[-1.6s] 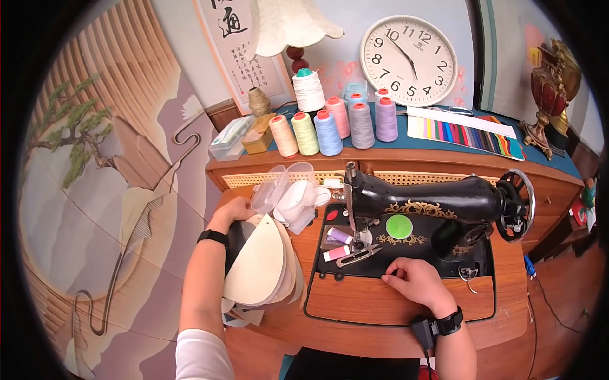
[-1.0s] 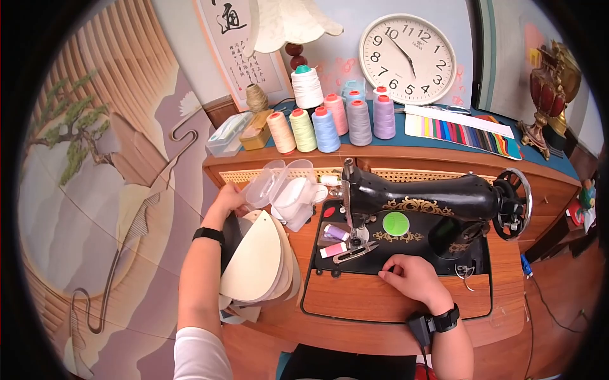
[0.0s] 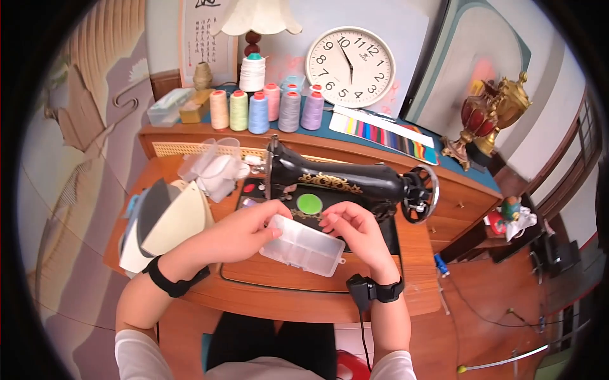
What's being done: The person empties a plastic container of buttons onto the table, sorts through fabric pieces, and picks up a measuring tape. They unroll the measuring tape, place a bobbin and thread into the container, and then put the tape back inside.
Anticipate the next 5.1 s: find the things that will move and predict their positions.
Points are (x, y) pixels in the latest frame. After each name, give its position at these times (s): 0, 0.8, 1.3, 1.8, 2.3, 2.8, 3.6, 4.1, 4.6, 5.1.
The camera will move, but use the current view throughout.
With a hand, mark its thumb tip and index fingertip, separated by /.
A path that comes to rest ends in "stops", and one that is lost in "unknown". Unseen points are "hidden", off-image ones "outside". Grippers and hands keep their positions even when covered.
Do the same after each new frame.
clear compartment box with hinged lid: (303, 246) (310, 241) (307, 254) (306, 260) (300, 264) (302, 268) (306, 267) (306, 267) (306, 267) (311, 263)
metal thread snips: (270, 227) (270, 227) (270, 227) (270, 227) (270, 227) (270, 227) (274, 224) (275, 228) (300, 229) (313, 223)
left hand: (279, 234)/(287, 223) (292, 245)/(296, 224) (292, 269)/(293, 236) (284, 275)/(290, 243) (285, 257)/(291, 238) (280, 250)/(282, 240) (264, 223)/(261, 214) (261, 240)/(264, 225) (283, 232)/(285, 225) (275, 225)/(281, 217)
right hand: (328, 220)/(324, 216) (323, 263)/(313, 224) (321, 269)/(309, 235) (320, 272)/(309, 243) (319, 257)/(312, 246) (320, 243)/(315, 246) (350, 237)/(342, 221) (399, 228)/(364, 225) (379, 229)/(351, 232) (330, 249)/(325, 233)

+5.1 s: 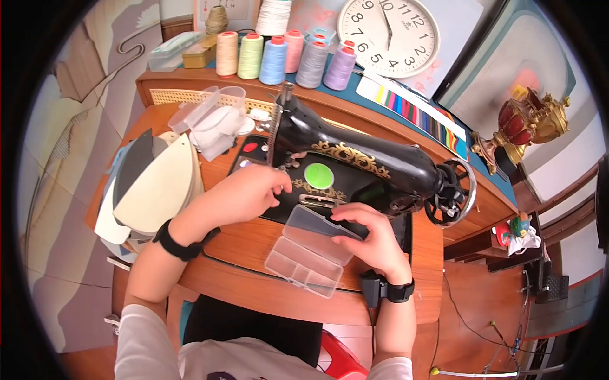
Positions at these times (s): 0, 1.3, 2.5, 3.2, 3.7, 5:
small black button: hidden hidden hidden (243, 209) (289, 252) (297, 255)
larger black button: hidden hidden hidden (291, 235) (308, 260) (301, 257)
left hand: (274, 199)/(284, 189) (216, 172)/(212, 167) (222, 201)/(227, 201) (240, 213)/(238, 205) (287, 252)/(288, 246) (290, 255)/(292, 250)
right hand: (338, 240)/(335, 219) (245, 219)/(246, 211) (251, 217)/(249, 203) (295, 239)/(296, 231) (317, 261)/(317, 253) (313, 255)/(308, 251)

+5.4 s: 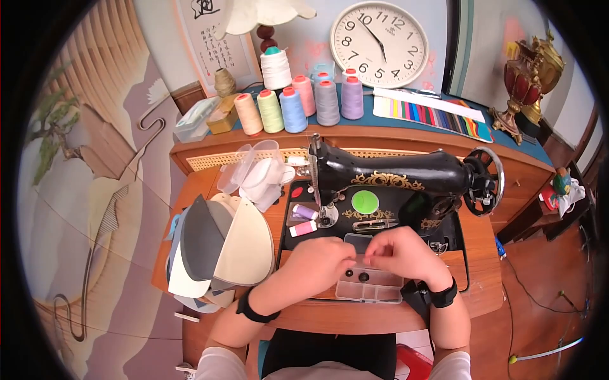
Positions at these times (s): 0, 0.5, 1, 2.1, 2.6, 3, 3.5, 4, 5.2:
left hand: (348, 265)/(348, 260) (278, 211)/(283, 209) (277, 196)/(280, 196) (287, 200)/(288, 201) (285, 198)/(285, 195) (287, 196)/(285, 194) (288, 201)/(289, 200) (283, 195)/(285, 195) (282, 205)/(281, 205)
right hand: (371, 263)/(369, 257) (357, 220)/(355, 205) (342, 208)/(336, 195) (349, 206)/(335, 196) (348, 207)/(338, 198) (343, 208)/(343, 203) (341, 210)/(342, 202) (342, 209)/(344, 202) (356, 208)/(356, 208)

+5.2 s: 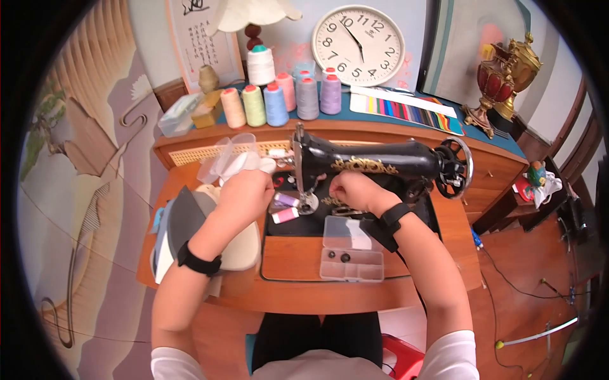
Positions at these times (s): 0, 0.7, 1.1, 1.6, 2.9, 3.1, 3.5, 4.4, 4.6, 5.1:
left hand: (268, 191)/(266, 191) (332, 261)/(329, 261) (323, 271)/(324, 270) (322, 276)/(324, 273) (305, 225)/(306, 213) (304, 224)/(304, 213) (308, 226)/(309, 218) (305, 226)/(307, 223) (303, 224)/(308, 220) (311, 219)/(314, 213)
right hand: (336, 194)/(336, 195) (362, 254)/(357, 253) (342, 273)/(343, 271) (341, 274)/(341, 270) (316, 201)/(314, 193) (314, 205)/(314, 199) (319, 206)/(317, 202) (349, 230)/(344, 225) (352, 248)/(344, 244) (356, 244)/(350, 239)

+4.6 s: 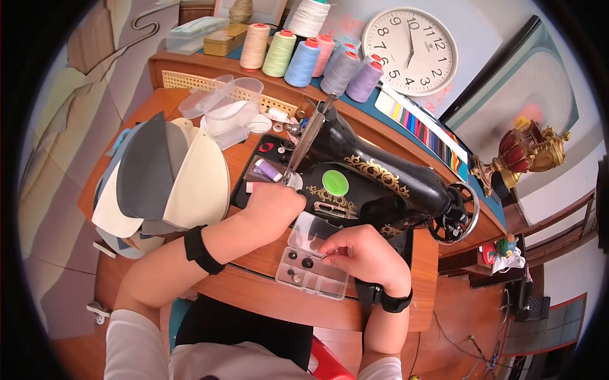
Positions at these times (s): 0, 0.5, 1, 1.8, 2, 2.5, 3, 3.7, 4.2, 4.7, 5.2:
left hand: (282, 208)/(288, 206) (292, 205)/(297, 200) (290, 202)/(294, 199) (296, 215)/(298, 213) (312, 240)/(314, 238) (304, 267)/(302, 265) (298, 270)/(303, 267) (303, 270)/(306, 266) (302, 270)/(306, 268) (301, 268)/(305, 266) (300, 267)/(311, 261)
right hand: (331, 259)/(325, 252) (334, 255)/(330, 247) (336, 257)/(332, 251) (334, 261)/(329, 254) (330, 264)/(327, 257) (329, 267)/(325, 264) (327, 269)/(324, 263) (324, 272)/(322, 267) (324, 272)/(322, 267) (323, 271)/(322, 266) (324, 268)/(322, 258)

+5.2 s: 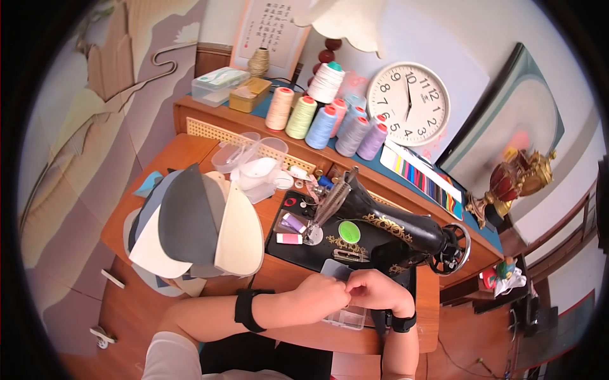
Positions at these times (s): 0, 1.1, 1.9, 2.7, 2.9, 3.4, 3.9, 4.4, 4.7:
clear oval container with lid: (250, 157) (250, 145) (224, 148) (218, 146) stops
white oval plastic insert: (255, 170) (255, 170) (255, 170) (267, 167) (267, 166) (219, 112) (216, 134) (203, 124) (216, 131)
small clear plastic tray: (259, 191) (262, 191) (255, 197) (257, 212) hidden hidden hidden hidden hidden
left hand: (328, 303)/(337, 298) (237, 174)/(236, 169) (221, 171)/(214, 161) (256, 189)/(262, 166) (257, 181)/(262, 166) (207, 107)/(212, 100) (209, 140)/(215, 136) (197, 130)/(202, 130) (216, 141)/(218, 141)
right hand: (348, 303)/(347, 295) (272, 206)/(274, 196) (261, 201)/(263, 194) (267, 218)/(267, 214) (264, 216)/(264, 214) (262, 212)/(262, 209) (257, 212)/(258, 206) stops

